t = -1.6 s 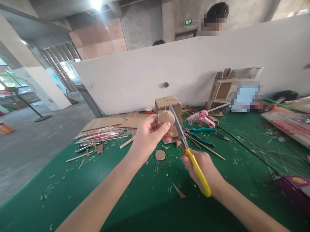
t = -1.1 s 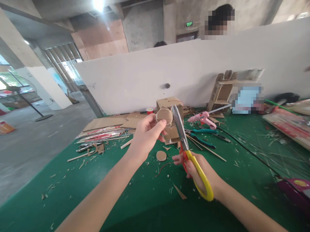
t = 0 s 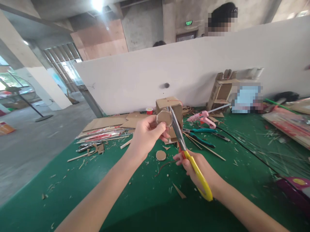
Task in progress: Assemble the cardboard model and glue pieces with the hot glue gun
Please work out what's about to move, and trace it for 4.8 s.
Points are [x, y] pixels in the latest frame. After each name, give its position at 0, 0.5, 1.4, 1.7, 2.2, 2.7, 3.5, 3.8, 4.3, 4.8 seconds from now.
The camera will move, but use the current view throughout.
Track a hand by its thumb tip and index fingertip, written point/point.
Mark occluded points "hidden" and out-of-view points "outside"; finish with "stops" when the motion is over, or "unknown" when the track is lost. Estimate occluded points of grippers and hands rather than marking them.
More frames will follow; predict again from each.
right hand: [180, 159]/[177, 163] [181, 155]/[190, 167] [180, 162]/[178, 163] [181, 162]/[179, 164] [179, 159]/[181, 163] [179, 156]/[188, 166] [182, 162]/[177, 160] [181, 161]/[177, 161] [180, 156]/[187, 167] [180, 162]/[178, 163]

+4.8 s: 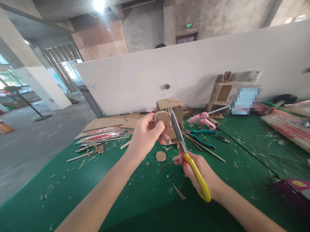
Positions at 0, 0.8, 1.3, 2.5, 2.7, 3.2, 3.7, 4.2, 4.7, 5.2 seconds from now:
right hand: [180, 163]/[178, 164] [180, 161]/[176, 162] [181, 157]/[181, 166] [180, 162]/[178, 164] [180, 163]/[178, 162] [180, 161]/[178, 163] [179, 158]/[181, 166] [180, 161]/[177, 163] [179, 158]/[176, 162] [179, 157]/[179, 164]

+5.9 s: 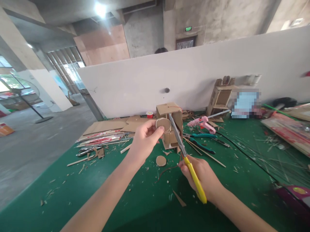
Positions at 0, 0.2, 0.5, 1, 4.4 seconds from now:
yellow and red handled scissors: [186, 160] [187, 157] [186, 156] [185, 159] [187, 168]
cardboard disc: [163, 125] [162, 124] [159, 124] [155, 129] hidden
left hand: [164, 127]/[165, 127] [163, 126]/[165, 125] [162, 124]/[163, 124] [157, 137]/[157, 124] unknown
right hand: [180, 164]/[182, 169] [181, 163]/[180, 166] [180, 161]/[178, 163] [178, 163]/[185, 170] [188, 175]/[197, 167]

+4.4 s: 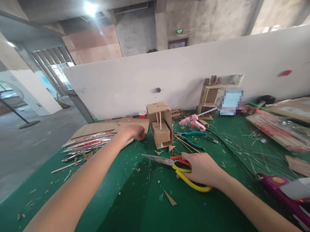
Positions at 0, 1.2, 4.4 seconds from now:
yellow and red handled scissors: [177, 166] [178, 165] [218, 166]
right hand: [178, 174]/[187, 165] [177, 174]/[186, 165] [232, 172]/[237, 174]

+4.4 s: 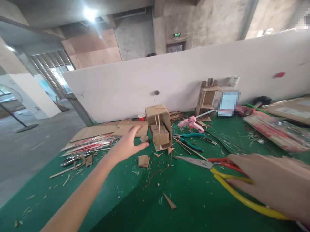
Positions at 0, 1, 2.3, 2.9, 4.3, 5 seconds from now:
yellow and red handled scissors: [216, 168] [206, 163] stops
pink hot glue gun: [190, 122] [190, 122] [190, 122] [190, 122] [191, 122] [193, 115]
left hand: [147, 142]/[143, 126] [144, 113]/[151, 109] [163, 114]/[159, 105] [129, 140]/[129, 138] [134, 130]/[135, 126] [158, 154]/[167, 146]
right hand: [229, 173]/[235, 175] [215, 170]/[218, 174] [154, 191]/[148, 185] [164, 163]/[162, 154] [191, 137]/[198, 135] [193, 123]/[197, 118]

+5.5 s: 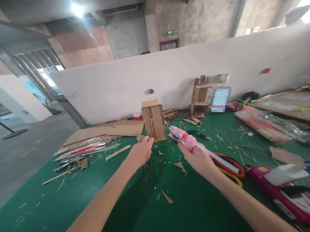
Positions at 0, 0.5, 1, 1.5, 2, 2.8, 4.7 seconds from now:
pink hot glue gun: [184, 137] [178, 157] [189, 154] [183, 148] [174, 163] [174, 160] hidden
small cardboard triangle: [179, 165] [173, 159] [168, 153] [157, 142] stops
left hand: [148, 148]/[153, 142] [153, 149]/[151, 150] [164, 159]/[164, 158] [155, 148]/[154, 151] [153, 149]/[156, 143] stops
right hand: [180, 144]/[179, 146] [175, 162]/[178, 167] [173, 158]/[177, 151] [176, 155]/[177, 152] [170, 167]/[177, 171] [170, 165]/[179, 171] unknown

